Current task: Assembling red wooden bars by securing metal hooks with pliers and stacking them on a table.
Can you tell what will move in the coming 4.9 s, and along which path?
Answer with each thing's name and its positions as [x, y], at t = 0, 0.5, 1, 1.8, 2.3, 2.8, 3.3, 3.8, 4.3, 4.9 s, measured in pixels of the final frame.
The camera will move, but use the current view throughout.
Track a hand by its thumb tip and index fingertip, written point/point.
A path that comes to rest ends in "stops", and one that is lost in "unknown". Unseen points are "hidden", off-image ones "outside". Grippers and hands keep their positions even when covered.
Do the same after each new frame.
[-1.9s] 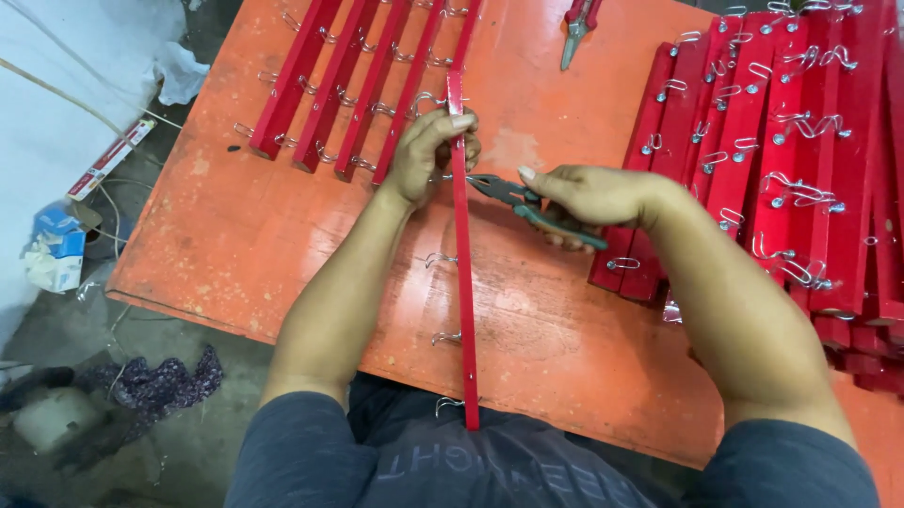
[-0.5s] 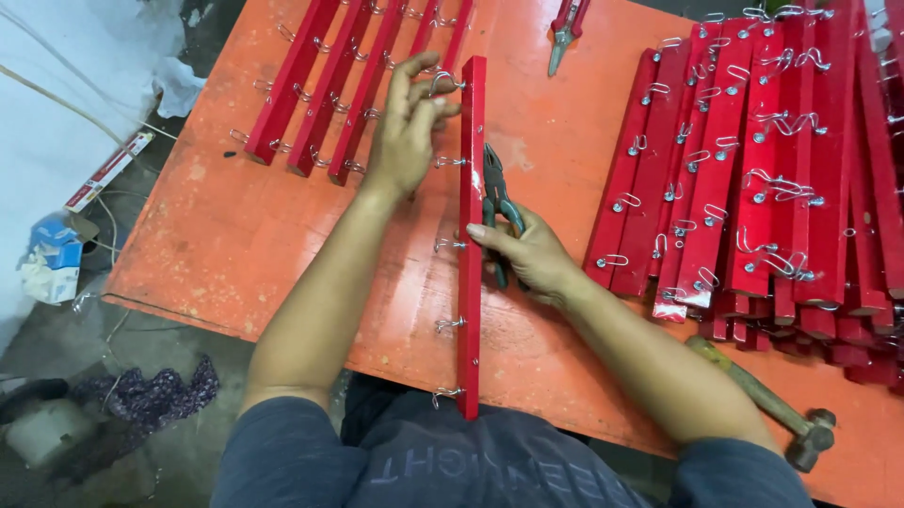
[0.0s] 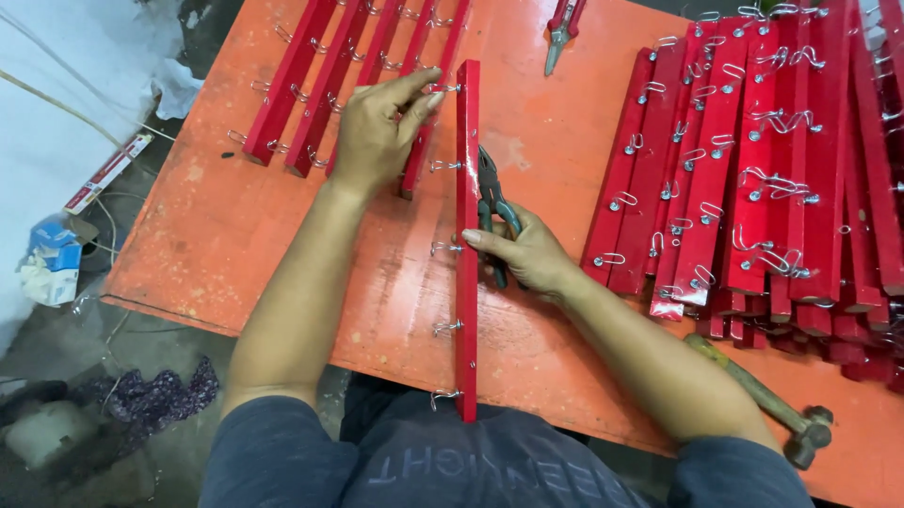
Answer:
teal-handled pliers: [493, 209] [485, 212] [484, 217] [511, 185] [525, 159] [534, 149] [536, 142] [506, 166] [484, 181] [484, 215]
red wooden bar with hooks: [468, 246] [461, 252] [461, 255] [455, 265] [457, 268] [465, 270] [466, 268] [453, 262] [457, 263] [460, 246]
left hand: [439, 100]/[438, 75] [397, 9]/[457, 43] [420, 10]/[460, 67] [426, 31]/[449, 84] [459, 58]/[459, 95] [475, 67]/[473, 96] [476, 68]/[473, 97] [458, 61]/[457, 95] [458, 55]/[460, 92] [412, 10]/[463, 63]
right hand: [467, 236]/[470, 225] [459, 242]/[467, 232] [456, 249]/[478, 242] [500, 189]/[503, 205] [529, 157]/[507, 173] [537, 146]/[516, 165] [539, 142]/[526, 163] [505, 124]/[511, 196] [487, 149]/[479, 212] [456, 242]/[466, 238]

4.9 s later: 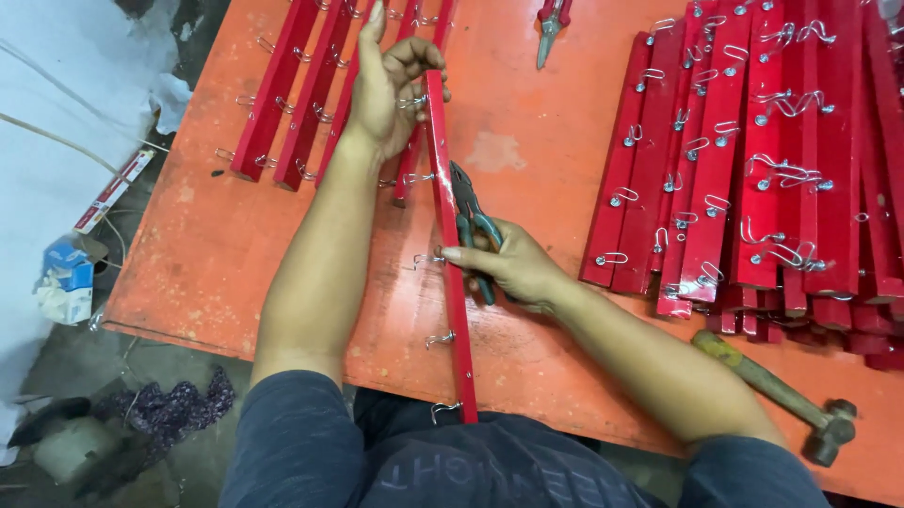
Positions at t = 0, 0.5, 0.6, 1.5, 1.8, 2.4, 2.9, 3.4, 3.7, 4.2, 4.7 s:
teal-handled pliers: [472, 222] [499, 145] [500, 124] [488, 57] [485, 53] [488, 56] [508, 69] [704, 115] [853, 112] [863, 99] outside
red wooden bar with hooks: [451, 254] [469, 173] [470, 148] [459, 88] stops
left hand: [378, 14]/[438, 66] [419, 118]/[401, 98] [420, 139]/[400, 116] [416, 145]/[397, 137] [413, 146]/[396, 138] [417, 143]/[400, 134] [437, 138]/[419, 133] [640, 159]/[619, 159] [781, 179]/[762, 175] [829, 186]/[812, 166] [842, 186]/[817, 162]
right hand: [444, 252]/[455, 247] [466, 154]/[479, 165] [466, 130]/[477, 144] [462, 51]/[472, 74] [462, 49]/[472, 73] [465, 56]/[478, 73] [496, 88]/[506, 100] [688, 142]/[710, 143] [821, 146]/[861, 149] [860, 156]/[897, 123] [881, 131]/outside

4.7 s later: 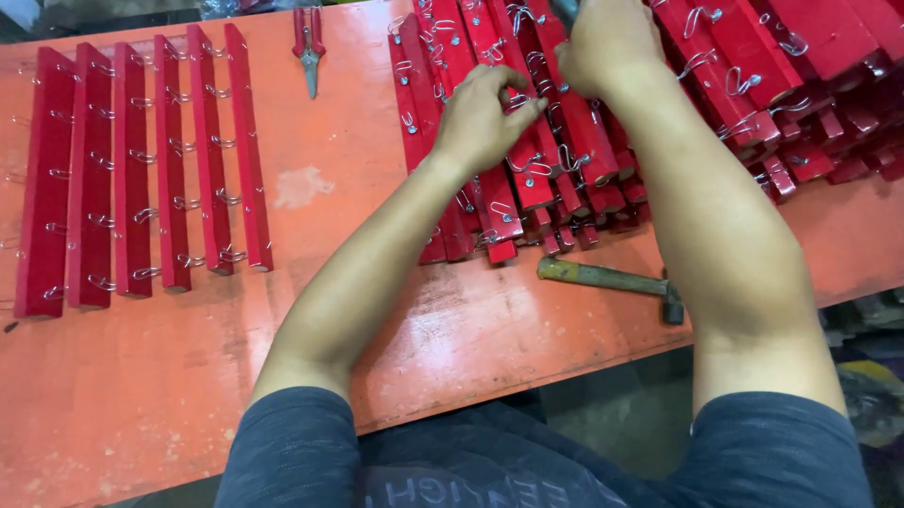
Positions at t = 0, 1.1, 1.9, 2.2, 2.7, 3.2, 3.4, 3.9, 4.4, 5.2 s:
teal-handled pliers: [565, 7] [286, 173] [305, 187] [298, 220] [290, 229] [266, 220] [270, 197] [278, 192] [289, 178] [285, 185]
red wooden bar with hooks: [568, 82] [264, 220] [308, 263] [301, 294] [287, 302] [263, 317] [258, 323] [250, 330] [256, 330] [263, 326]
left hand: [543, 101]/[523, 89] [259, 235]/[274, 212] [218, 242]/[238, 235] [135, 138]/[174, 123] [106, 114]/[201, 125] [110, 120]/[170, 151] [111, 128]/[167, 158] [121, 140]/[164, 172] [156, 148]/[180, 166] [167, 146]/[186, 162]
right hand: [560, 46]/[584, 10] [252, 198]/[281, 198] [281, 210]/[302, 218] [277, 245]/[299, 246] [273, 258]/[295, 254] [259, 250]/[273, 242] [269, 213]/[278, 215] [273, 190]/[284, 202] [289, 176]/[302, 195] [260, 156]/[313, 203]

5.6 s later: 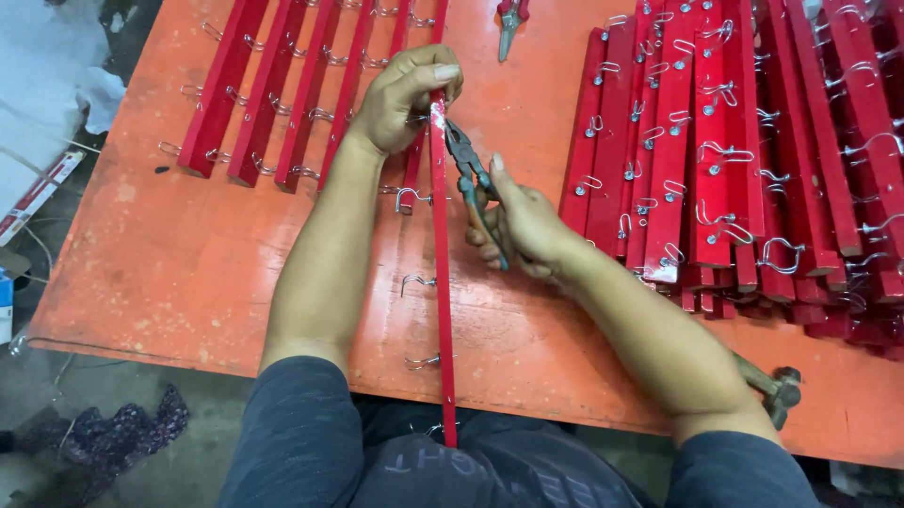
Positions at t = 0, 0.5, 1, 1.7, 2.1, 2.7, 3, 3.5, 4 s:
teal-handled pliers: [475, 183] [466, 187] [476, 175] [480, 172] [478, 174] [475, 182] [474, 179] [470, 177] [496, 221]
left hand: [449, 74]/[448, 95] [439, 53]/[452, 92] [409, 28]/[457, 69] [422, 199]/[430, 176] [424, 204]/[430, 181] [379, 108]/[448, 118] [399, 100]/[464, 112] [407, 112]/[456, 118] [429, 143]/[450, 109]
right hand: [496, 153]/[471, 206] [473, 179]/[447, 199] [455, 200]/[460, 192] [453, 198]/[459, 189] [454, 202]/[459, 193] [455, 204]/[462, 202] [453, 206]/[457, 200] [448, 207]/[454, 198] [493, 225]/[494, 241]

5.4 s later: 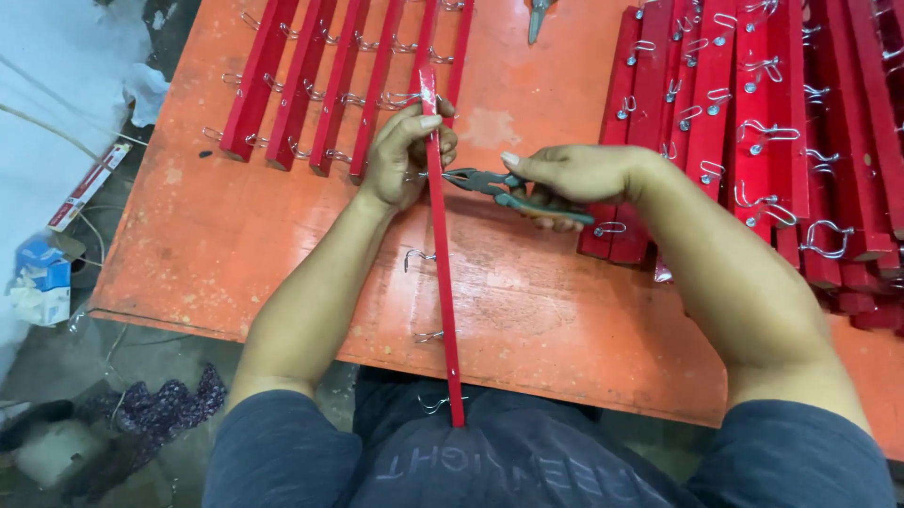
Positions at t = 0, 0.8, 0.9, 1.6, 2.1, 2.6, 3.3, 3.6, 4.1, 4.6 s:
teal-handled pliers: [514, 195] [473, 219] [476, 227] [467, 144] [466, 119] [449, 146] [438, 171] [454, 169] [503, 200] [515, 226]
red wooden bar with hooks: [442, 251] [436, 238] [435, 233] [455, 201] [452, 174] [437, 204] [425, 228] [431, 220] stops
left hand: [435, 121]/[454, 108] [417, 87]/[427, 105] [414, 81]/[423, 94] [387, 43]/[416, 64] [416, 186]/[428, 170] [345, 153]/[396, 137] [368, 148]/[419, 146] [412, 152]/[432, 137] [426, 173]/[445, 140] [433, 181]/[450, 145]
right hand: [504, 160]/[521, 207] [479, 209]/[464, 236] [482, 211]/[458, 235] [444, 177]/[452, 161] [444, 148]/[453, 141] [430, 180]/[435, 165] [419, 208]/[426, 189] [435, 200]/[443, 184] [504, 197]/[495, 219] [524, 221]/[495, 229]

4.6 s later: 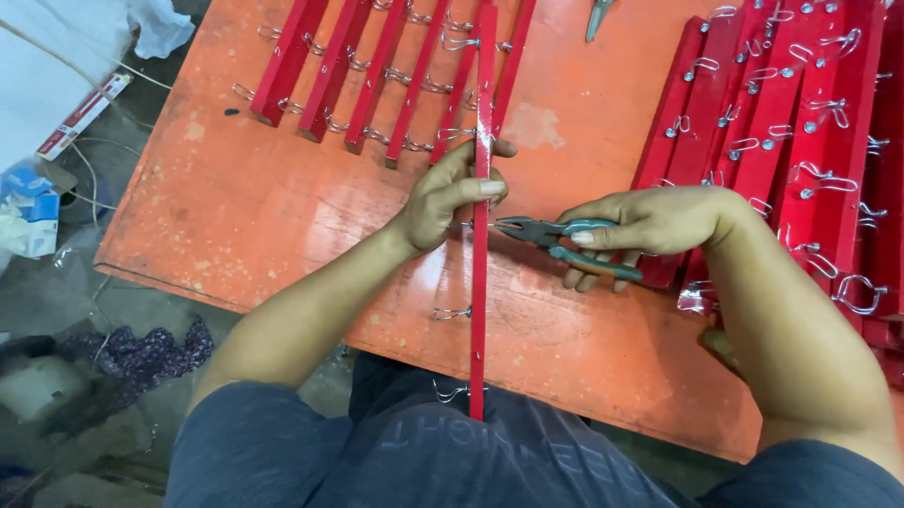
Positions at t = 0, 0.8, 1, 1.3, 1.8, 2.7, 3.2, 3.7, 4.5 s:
teal-handled pliers: [564, 241] [561, 248] [545, 255] [518, 248] [539, 213] [625, 88] [675, 70] [628, 122] [576, 135]
red wooden bar with hooks: [480, 223] [483, 220] [476, 207] [470, 186] [473, 159] [609, 142] [703, 61] [577, 133] [540, 151]
left hand: [494, 187]/[511, 148] [499, 185]/[500, 158] [490, 169]/[490, 144] [476, 138]/[470, 116] [465, 85]/[467, 106] [507, 83]/[514, 114] [500, 151]/[501, 179] [559, 73]/[552, 60] [512, 75]/[513, 70]
right hand: [578, 239]/[540, 239] [563, 219]/[563, 267] [551, 225]/[554, 282] [530, 219]/[517, 275] [538, 219]/[513, 224] [555, 149]/[570, 129] [631, 86]/[629, 88] [599, 109]/[593, 128] [535, 146]/[548, 156]

